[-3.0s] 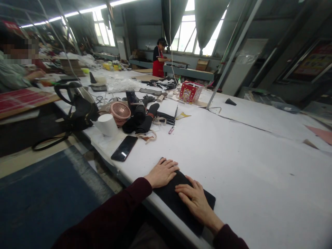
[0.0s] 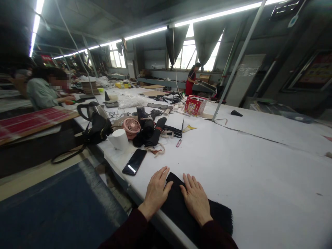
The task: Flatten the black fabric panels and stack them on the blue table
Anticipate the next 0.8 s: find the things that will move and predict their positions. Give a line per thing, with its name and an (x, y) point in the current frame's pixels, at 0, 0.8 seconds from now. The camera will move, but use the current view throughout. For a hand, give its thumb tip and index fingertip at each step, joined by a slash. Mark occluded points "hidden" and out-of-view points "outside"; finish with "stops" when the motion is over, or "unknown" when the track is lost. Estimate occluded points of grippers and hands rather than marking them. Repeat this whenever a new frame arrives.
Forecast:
left hand: (170, 180)/(169, 168) (175, 190)/(179, 178)

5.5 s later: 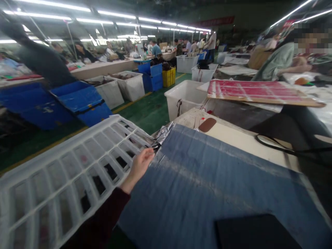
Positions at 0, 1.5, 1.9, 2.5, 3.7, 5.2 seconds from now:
stack of black fabric panels: (254, 234) (254, 234) (254, 234) (254, 234) outside outside

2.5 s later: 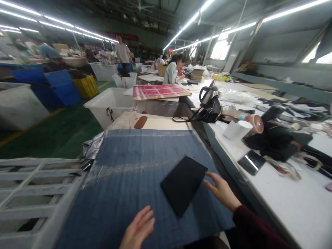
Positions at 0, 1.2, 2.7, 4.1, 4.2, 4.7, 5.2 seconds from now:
stack of black fabric panels: (184, 183) (199, 181) (199, 176) stops
black fabric panel: hidden hidden (239, 172) (127, 153) (126, 153) (124, 148) (126, 152)
left hand: (158, 212)/(155, 205) (188, 181)/(180, 175) (189, 177)/(188, 172) (109, 145)/(108, 149) (109, 144)/(108, 148) (105, 143)/(106, 146) (105, 144)/(105, 151)
right hand: (205, 181)/(203, 175) (216, 169)/(218, 165) (231, 162)/(230, 162) (140, 145)/(143, 148) (140, 145)/(143, 149) (142, 143)/(144, 147) (144, 142)/(148, 147)

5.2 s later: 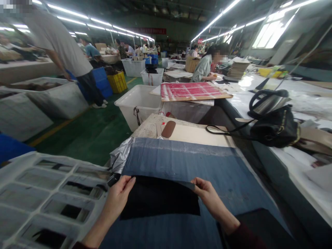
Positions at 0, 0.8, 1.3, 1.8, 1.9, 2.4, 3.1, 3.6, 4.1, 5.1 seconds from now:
black fabric panel: (162, 198) (170, 223) (166, 203) (152, 166) (152, 153) (151, 148) stops
left hand: (136, 179)/(135, 185) (140, 198)/(138, 206) (140, 209)/(139, 207) (130, 151)/(129, 156) (131, 143)/(130, 147) (132, 140)/(131, 145) (132, 139)/(131, 142) (133, 139)/(132, 143) (134, 140)/(132, 144) (130, 153)/(131, 148)
right hand: (188, 184)/(192, 191) (201, 202)/(203, 211) unknown

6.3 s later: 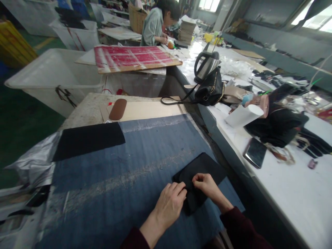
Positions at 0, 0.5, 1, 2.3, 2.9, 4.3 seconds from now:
black fabric panel: (196, 192) (219, 176) (209, 205) (94, 157) (94, 141) (92, 140)
left hand: (185, 197)/(188, 194) (185, 198)/(191, 190) (190, 199)/(192, 187) (56, 158)/(50, 166) (51, 139)/(51, 145) (54, 136)/(54, 144)
right hand: (195, 184)/(194, 184) (228, 173)/(224, 179) (213, 197)/(214, 198) (109, 145)/(111, 149) (112, 129)/(117, 133) (113, 131)/(115, 132)

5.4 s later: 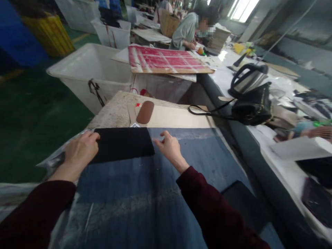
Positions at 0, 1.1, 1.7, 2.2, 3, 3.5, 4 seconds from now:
black fabric panel: hidden (234, 237) (253, 233) outside (170, 247) (148, 213) (124, 164)
left hand: (95, 140)/(99, 138) (224, 247)/(231, 241) (235, 246)/(238, 230) outside/(261, 240) (143, 230)/(143, 230) (122, 221)/(117, 226) (86, 152)/(73, 165)
right hand: (155, 140)/(161, 137) (237, 231)/(230, 229) (272, 229)/(272, 234) outside (193, 223)/(192, 220) (178, 218)/(177, 215) (153, 162)/(154, 166)

